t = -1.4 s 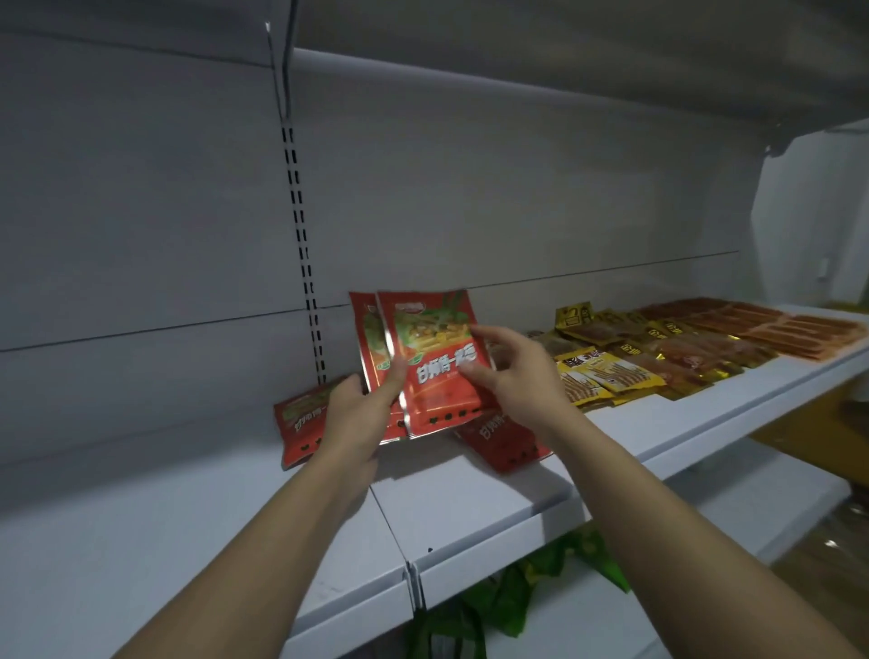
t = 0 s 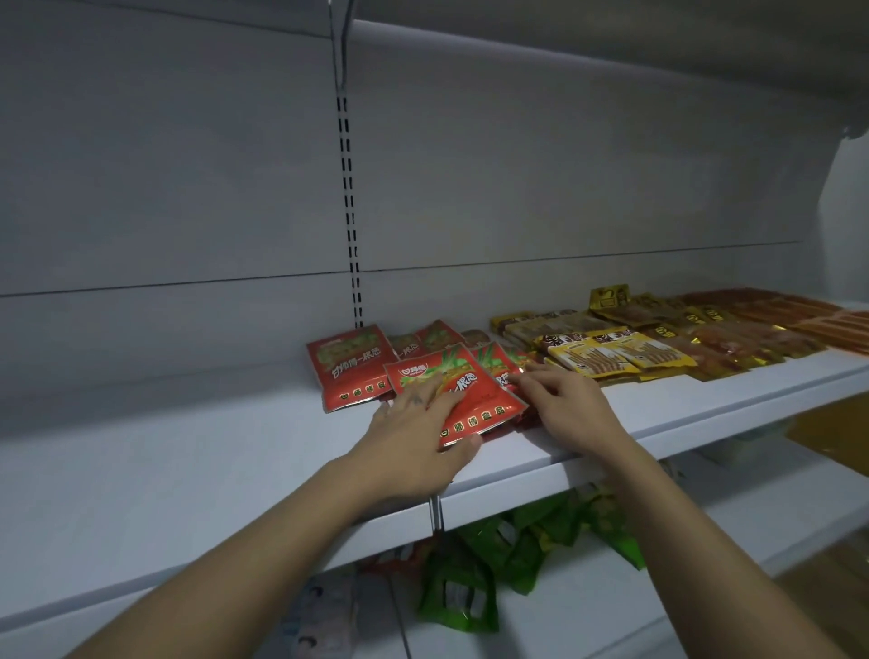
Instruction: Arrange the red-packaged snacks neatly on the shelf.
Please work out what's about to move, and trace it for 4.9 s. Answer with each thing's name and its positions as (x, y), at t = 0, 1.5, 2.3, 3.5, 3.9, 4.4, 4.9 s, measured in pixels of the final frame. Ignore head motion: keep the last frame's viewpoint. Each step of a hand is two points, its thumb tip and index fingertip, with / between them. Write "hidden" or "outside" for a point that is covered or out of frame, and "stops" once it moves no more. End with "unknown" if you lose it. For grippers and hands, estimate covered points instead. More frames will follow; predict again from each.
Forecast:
red snack packet: (500, 374) (521, 378) stops
red snack packet: (456, 394) (489, 381) stops
red snack packet: (353, 367) (347, 360) (372, 362) stops
left hand: (480, 436)/(464, 386) (316, 390)/(326, 369) outside outside outside outside outside
right hand: (517, 375)/(508, 374) (327, 373)/(361, 359) outside/(25, 324) outside outside outside outside

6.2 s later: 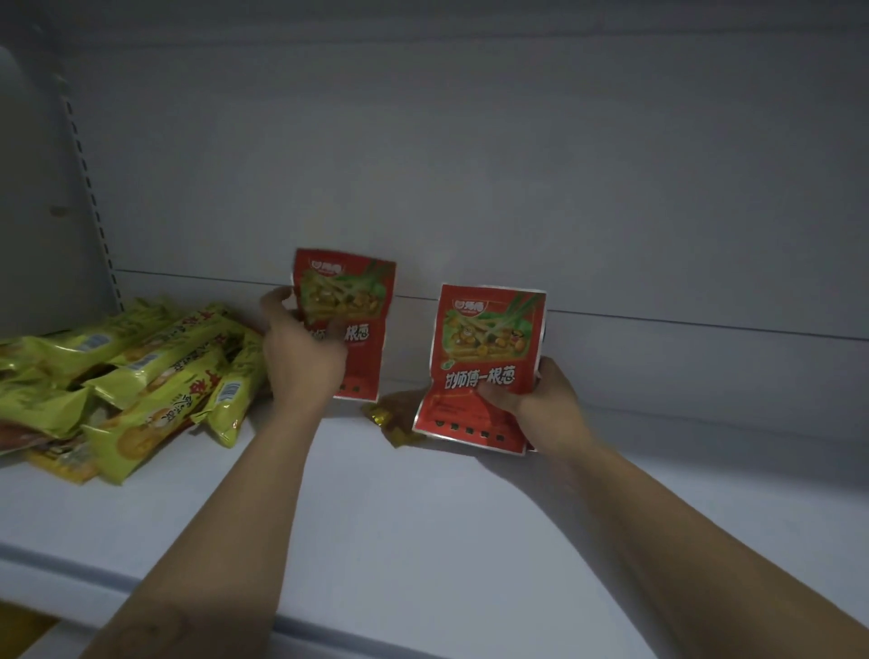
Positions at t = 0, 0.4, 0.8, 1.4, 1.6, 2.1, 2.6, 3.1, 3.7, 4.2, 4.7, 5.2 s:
red snack packet: (481, 368) (480, 360) (497, 367) (630, 344) (747, 349) outside outside outside outside stops
red snack packet: (475, 380) (470, 370) (456, 373) (569, 350) (709, 381) outside outside outside outside outside outside outside
red snack packet: (342, 323) (411, 362) (430, 373) (530, 339) (662, 349) outside outside outside outside outside outside outside
left hand: (339, 319)/(290, 291) (432, 328)/(443, 343) (484, 356)/(471, 340) (587, 332)/(573, 322) (740, 358)/(714, 338) outside outside outside outside outside outside outside
right hand: (472, 384)/(498, 362) (483, 380)/(492, 362) (505, 375)/(522, 379) (668, 338)/(677, 299) (770, 346)/(756, 333) outside outside outside outside outside outside outside

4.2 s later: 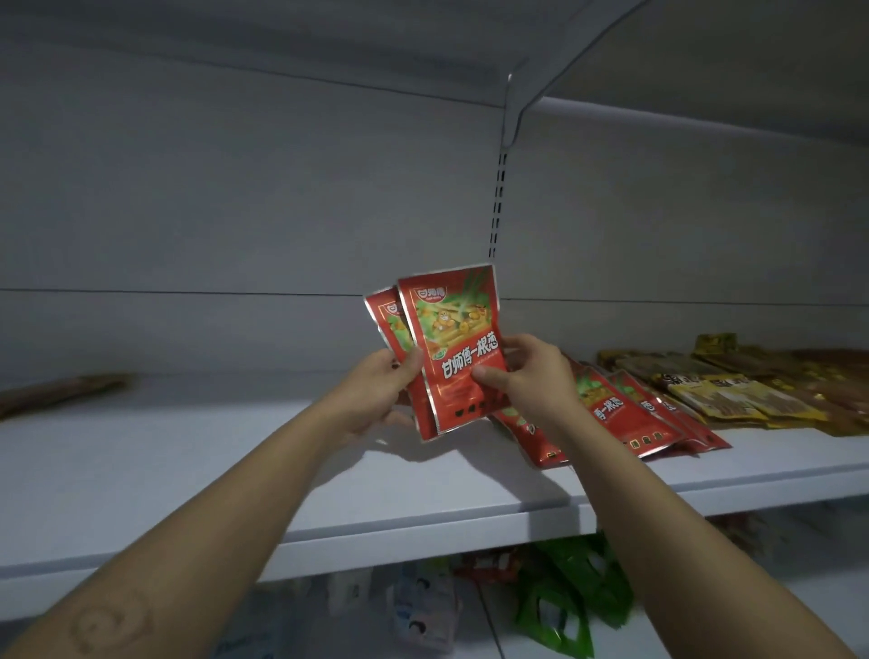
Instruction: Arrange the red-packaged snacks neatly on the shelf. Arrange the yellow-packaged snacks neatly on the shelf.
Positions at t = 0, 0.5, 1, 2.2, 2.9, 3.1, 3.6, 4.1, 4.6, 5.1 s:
red snack packet: (458, 349) (514, 321) (563, 332) (573, 363) stops
red snack packet: (398, 347) (432, 346) (497, 348) (519, 372) stops
left hand: (427, 342)/(436, 357) (417, 324)/(417, 342) (493, 332)/(490, 348) (373, 361)/(359, 329) outside outside outside outside outside outside
right hand: (471, 365)/(490, 342) (518, 323)/(544, 288) (577, 326)/(580, 319) (397, 365)/(400, 314) outside/(10, 387) outside outside outside outside outside

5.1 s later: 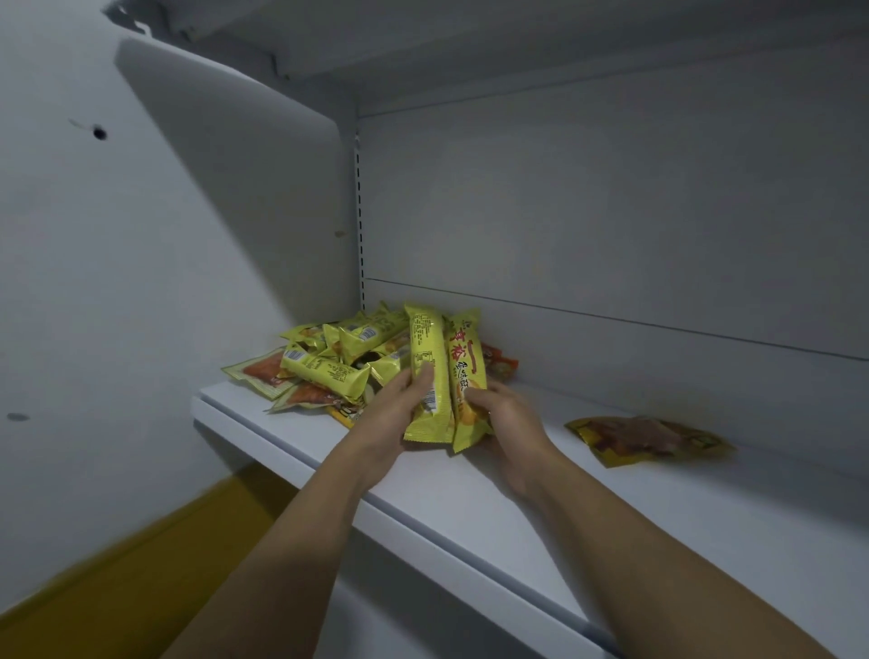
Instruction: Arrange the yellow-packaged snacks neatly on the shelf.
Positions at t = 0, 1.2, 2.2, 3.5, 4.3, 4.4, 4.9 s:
long yellow snack pack: (467, 378) (487, 375) (792, 383) outside outside outside outside
long yellow snack pack: (428, 375) (446, 381) (713, 378) outside outside outside outside
left hand: (441, 371)/(446, 367) (445, 397)/(445, 379) (713, 388)/(684, 370) outside outside outside outside
right hand: (463, 393)/(453, 387) (469, 411)/(461, 387) (784, 420)/(810, 350) outside outside outside outside

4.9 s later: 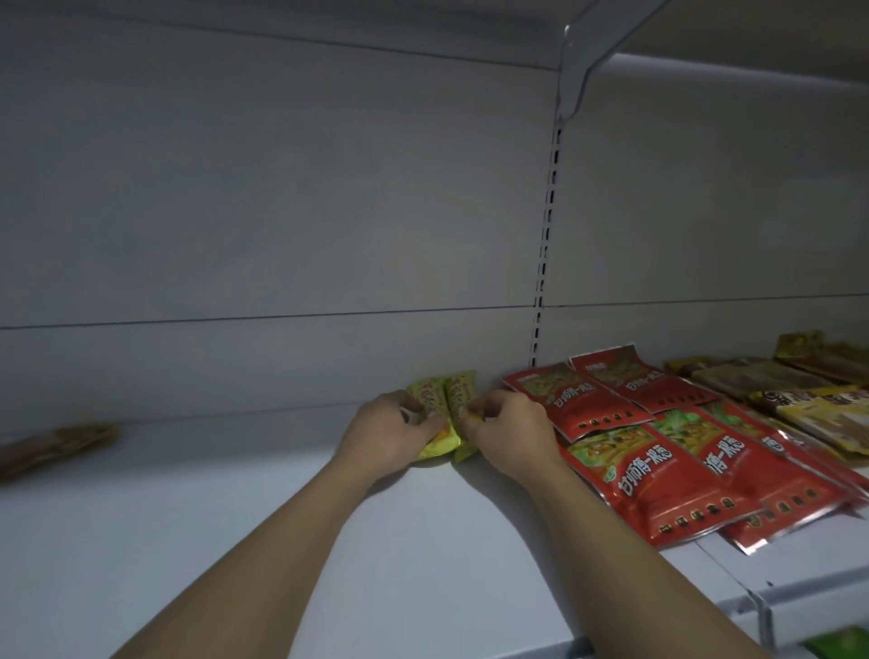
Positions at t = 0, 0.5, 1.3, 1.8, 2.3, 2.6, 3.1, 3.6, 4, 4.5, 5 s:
long yellow snack pack: outside outside outside outside outside outside outside outside outside outside (249, 418)
long yellow snack pack: hidden hidden hidden hidden outside outside outside outside outside outside (123, 375)
left hand: (445, 411)/(422, 407) (378, 415)/(358, 394) outside outside outside outside outside outside outside outside (171, 377)/(179, 369)
right hand: (461, 415)/(469, 404) (409, 405)/(422, 364) outside outside outside outside outside outside outside outside (263, 415)/(251, 397)

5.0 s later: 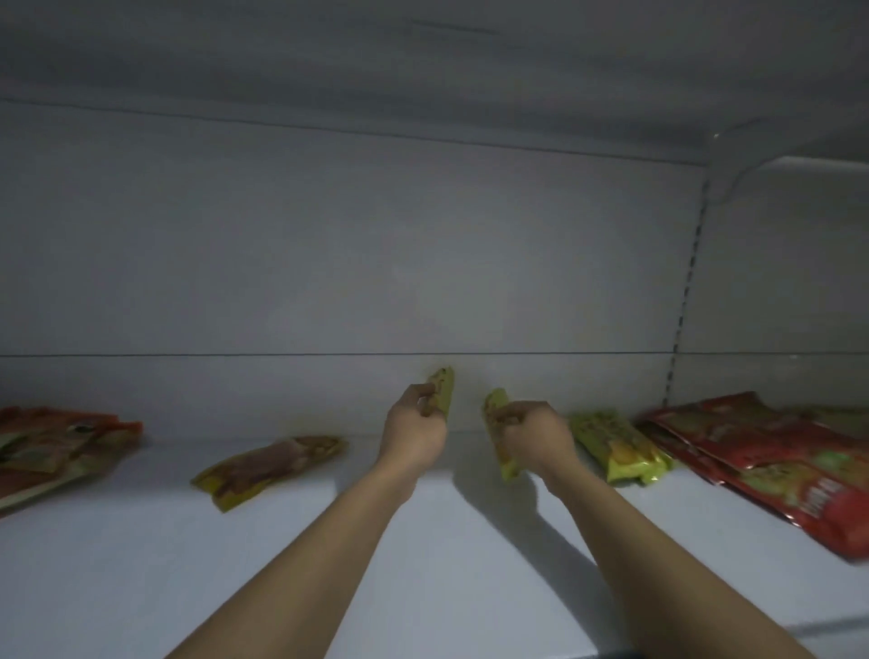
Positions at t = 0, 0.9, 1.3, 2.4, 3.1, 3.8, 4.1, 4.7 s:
long yellow snack pack: (502, 433) (595, 455) (598, 453) (604, 450) (616, 458) hidden hidden hidden
long yellow snack pack: (440, 394) (572, 450) (576, 447) (581, 445) (589, 449) hidden hidden hidden
left hand: (438, 398)/(443, 392) (604, 452)/(561, 429) (597, 482)/(569, 439) (591, 471)/(572, 454) (602, 470)/(575, 433) (94, 490)/(88, 470) outside outside
right hand: (504, 432)/(486, 418) (617, 427)/(617, 425) (616, 435)/(608, 426) (621, 439)/(615, 427) (585, 416)/(584, 387) (163, 501)/(181, 434) outside outside

